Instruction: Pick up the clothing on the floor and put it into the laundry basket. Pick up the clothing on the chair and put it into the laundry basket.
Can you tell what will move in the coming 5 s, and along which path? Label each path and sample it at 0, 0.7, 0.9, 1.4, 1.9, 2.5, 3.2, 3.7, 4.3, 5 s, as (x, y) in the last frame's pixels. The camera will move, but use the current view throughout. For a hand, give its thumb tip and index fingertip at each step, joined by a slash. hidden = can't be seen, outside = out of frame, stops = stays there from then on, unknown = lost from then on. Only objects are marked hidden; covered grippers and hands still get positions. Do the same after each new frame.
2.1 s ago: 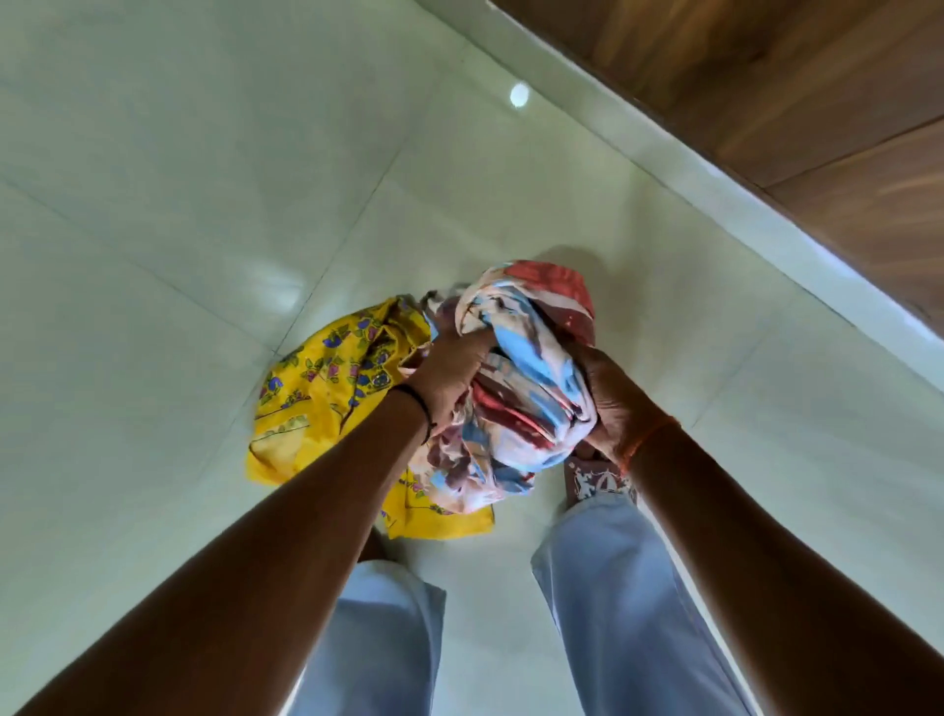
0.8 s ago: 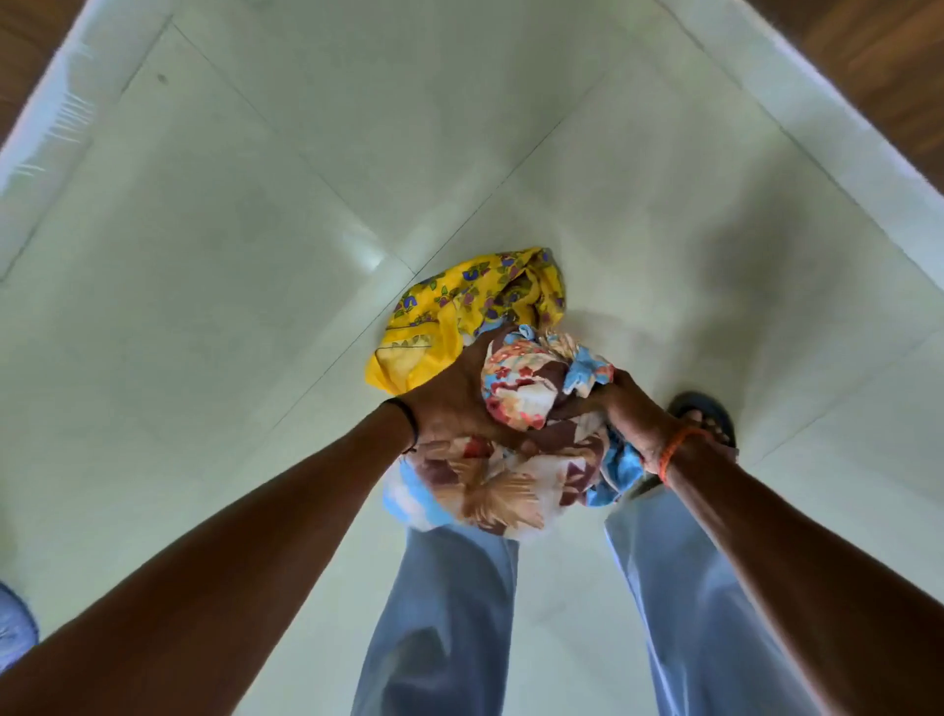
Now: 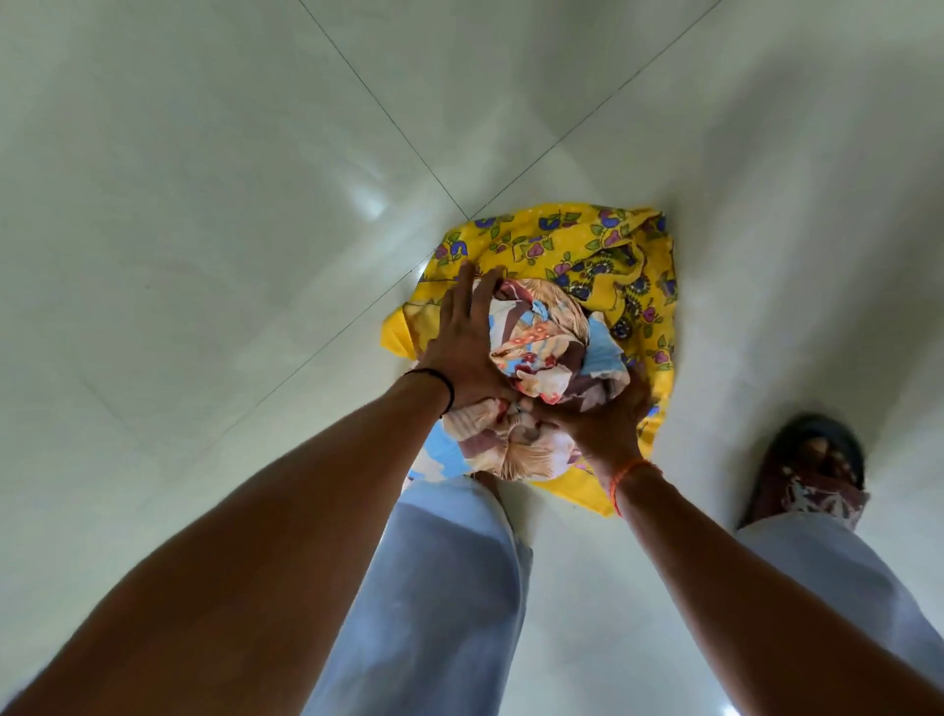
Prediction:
multicolored patterned cloth: (528, 381) (563, 360) (558, 318) outside hidden outside outside outside stops
yellow floral cloth: (558, 269) (565, 192) (511, 29) hidden hidden outside outside outside stops
left hand: (529, 400)/(497, 272) (576, 344)/(513, 273) (556, 306)/(440, 209) unknown
right hand: (521, 398)/(615, 364) (583, 355)/(609, 286) (555, 290)/(677, 110) unknown

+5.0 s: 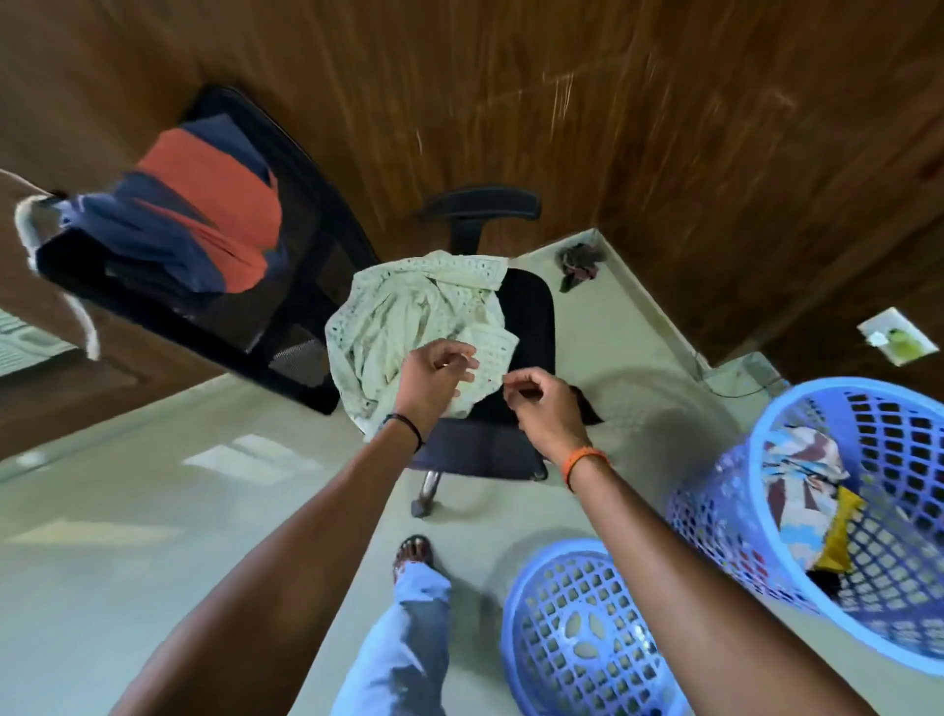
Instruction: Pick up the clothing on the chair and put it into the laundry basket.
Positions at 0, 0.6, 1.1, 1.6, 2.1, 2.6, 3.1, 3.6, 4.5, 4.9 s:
off-white eyelet garment: (416, 325) (434, 346) (481, 350) (600, 319) (756, 436) (880, 468) stops
orange and navy garment: (192, 210) (192, 210) (192, 210) (192, 210) (192, 210) (192, 210) (192, 210) (213, 205) (259, 153) (474, 194)
left hand: (463, 361)/(476, 357) (414, 360)/(388, 319) (459, 329)/(458, 326) (592, 246)/(587, 248) (922, 415)/(894, 404) (819, 334)/(826, 339) (386, 124)/(401, 120) (130, 191)/(110, 161) (128, 54)/(144, 70) (414, 95)/outside
right hand: (508, 393)/(502, 382) (403, 379)/(465, 359) (455, 358)/(470, 336) (584, 267)/(640, 256) (861, 440)/(866, 436) (834, 360)/(838, 356) (440, 151)/(430, 138) (132, 221)/(168, 192) (146, 112)/(173, 50) (428, 135)/(416, 105)

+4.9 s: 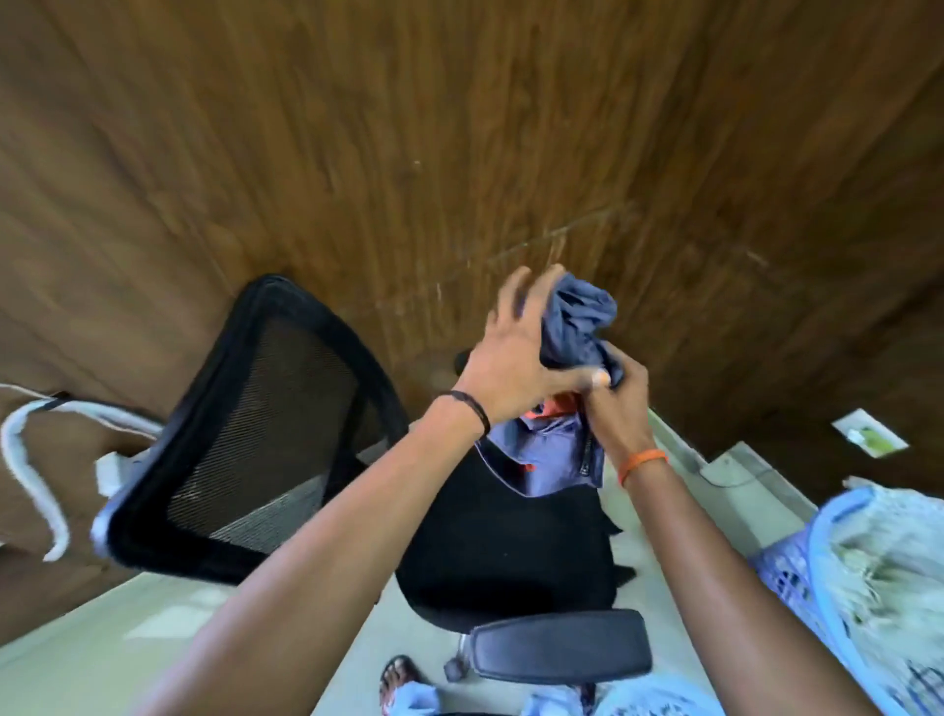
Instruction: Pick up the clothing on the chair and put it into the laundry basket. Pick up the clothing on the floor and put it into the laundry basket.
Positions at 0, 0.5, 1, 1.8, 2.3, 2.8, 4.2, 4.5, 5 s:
orange and navy garment: (561, 384) (741, 432) (853, 599) (864, 628) stops
dark purple cloth: (629, 540) (629, 540) (629, 540) (629, 540) (629, 540) (601, 499) (641, 443) (619, 409) (586, 385)
left hand: (606, 376)/(557, 274) (837, 423)/(847, 427) outside (734, 434)/(735, 436) (698, 441)/(698, 442) (621, 509)/(604, 504) (654, 446)/(633, 428) (618, 411)/(609, 397) (582, 386)/(575, 379)
right hand: (573, 376)/(562, 352) (817, 489)/(886, 419) outside (771, 484)/(758, 470) (721, 469)/(711, 462) (640, 510)/(632, 504) (638, 445)/(625, 440) (621, 415)/(613, 404) (600, 394)/(593, 387)

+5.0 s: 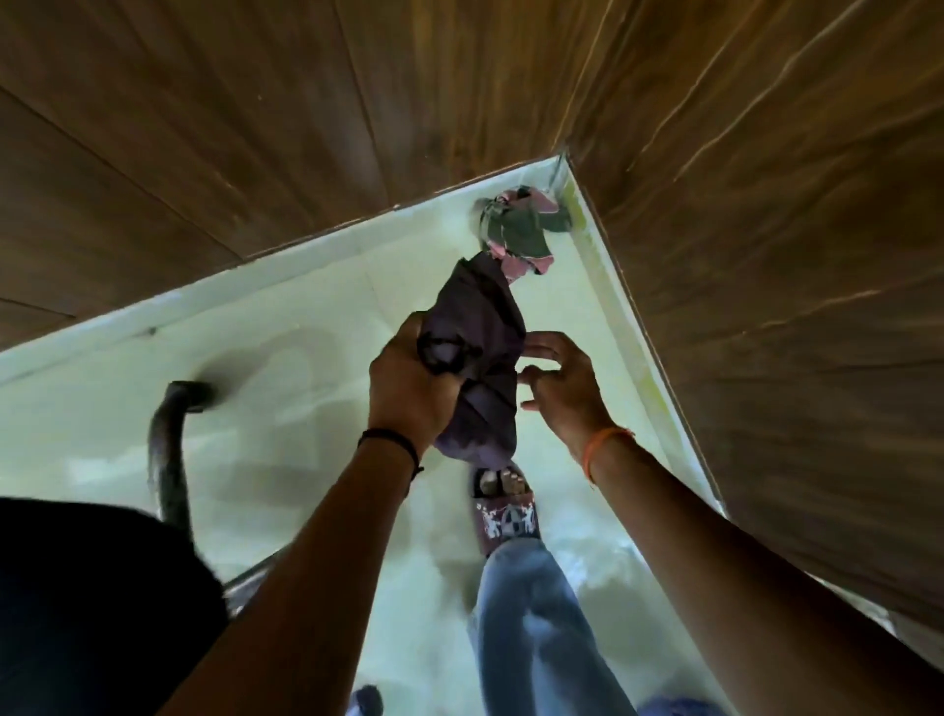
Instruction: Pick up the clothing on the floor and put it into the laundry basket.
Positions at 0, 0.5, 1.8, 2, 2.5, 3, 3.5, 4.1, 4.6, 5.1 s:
dark purple cloth: (475, 359) (473, 318) (514, 409) (501, 596) outside outside outside stops
small green and pink cloth: (519, 229) (519, 229) (593, 476) outside hidden hidden hidden hidden hidden hidden
left hand: (460, 362)/(449, 330) (461, 309)/(457, 287) outside/(454, 625) unknown
right hand: (527, 375)/(519, 343) (510, 307)/(503, 279) outside/(613, 694) unknown

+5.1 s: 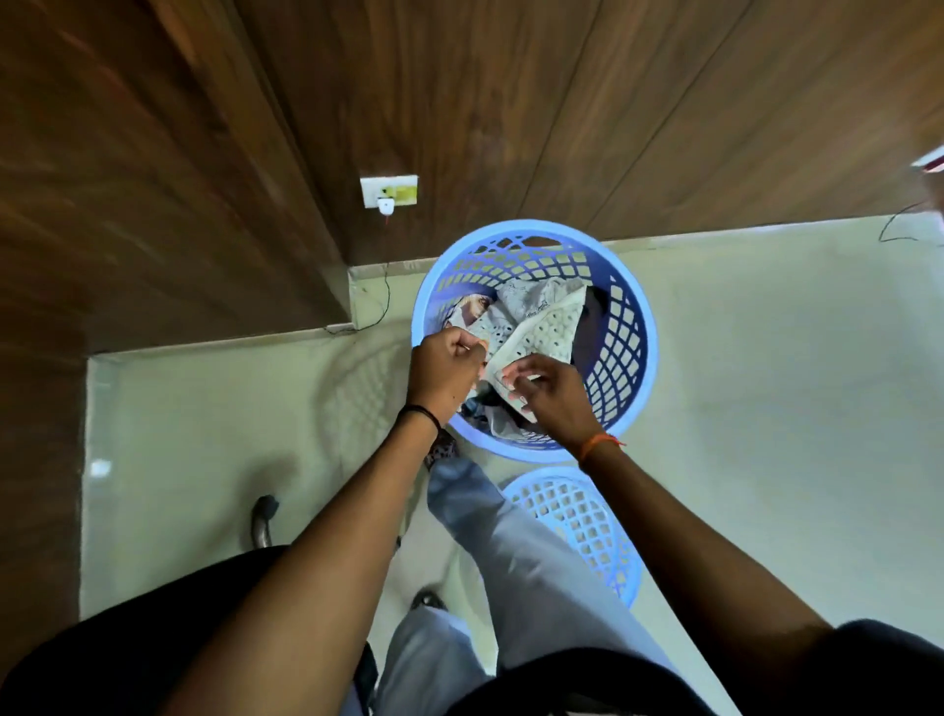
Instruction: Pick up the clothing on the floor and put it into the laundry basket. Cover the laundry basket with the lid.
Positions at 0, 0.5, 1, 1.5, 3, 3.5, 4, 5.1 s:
blue plastic basket lid: (572, 531) (572, 531) (572, 531) (587, 545) (685, 551) (591, 414) (578, 336) (561, 313)
left hand: (481, 349)/(485, 356) (499, 593)/(489, 622) (523, 605)/(514, 599) (525, 577)/(527, 580) (760, 636)/(694, 516) (631, 441)/(587, 349) (598, 365)/(568, 282) (582, 346)/(562, 284)
right hand: (520, 383)/(509, 384) (569, 625)/(567, 653) (568, 620)/(564, 618) (554, 617)/(557, 604) (901, 549)/(897, 570) (746, 376)/(736, 368) (638, 361)/(626, 287) (610, 342)/(592, 282)

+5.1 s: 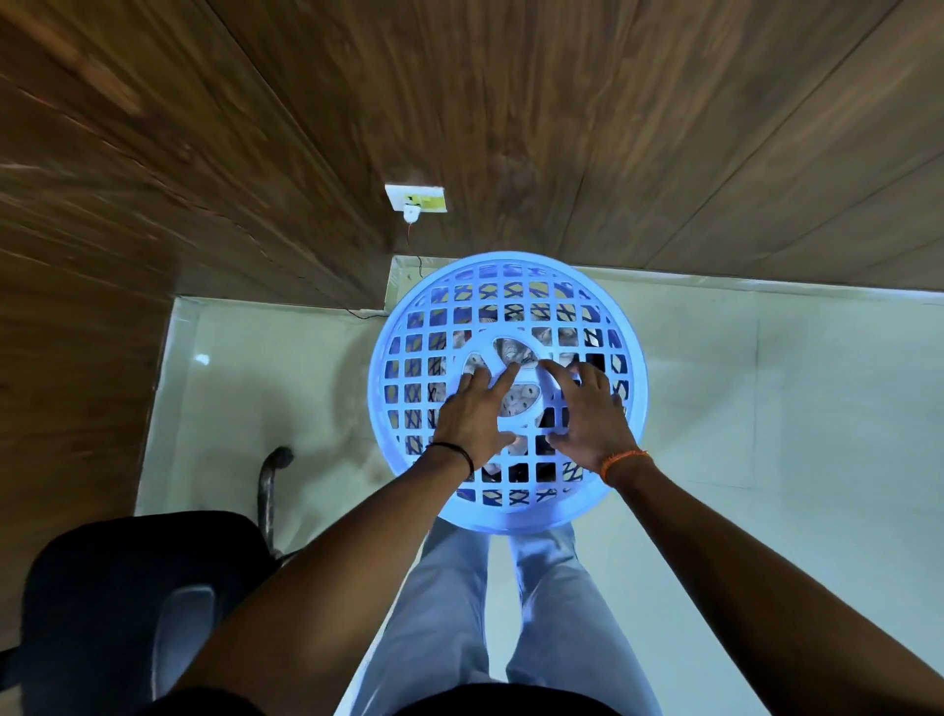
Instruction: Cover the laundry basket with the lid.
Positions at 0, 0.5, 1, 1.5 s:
left hand: (513, 432)/(511, 360) (460, 405)/(447, 336) (457, 402)/(451, 340) (448, 413)/(455, 353)
right hand: (547, 436)/(547, 364) (540, 431)/(532, 357) (544, 438)/(528, 361) (554, 444)/(533, 373)

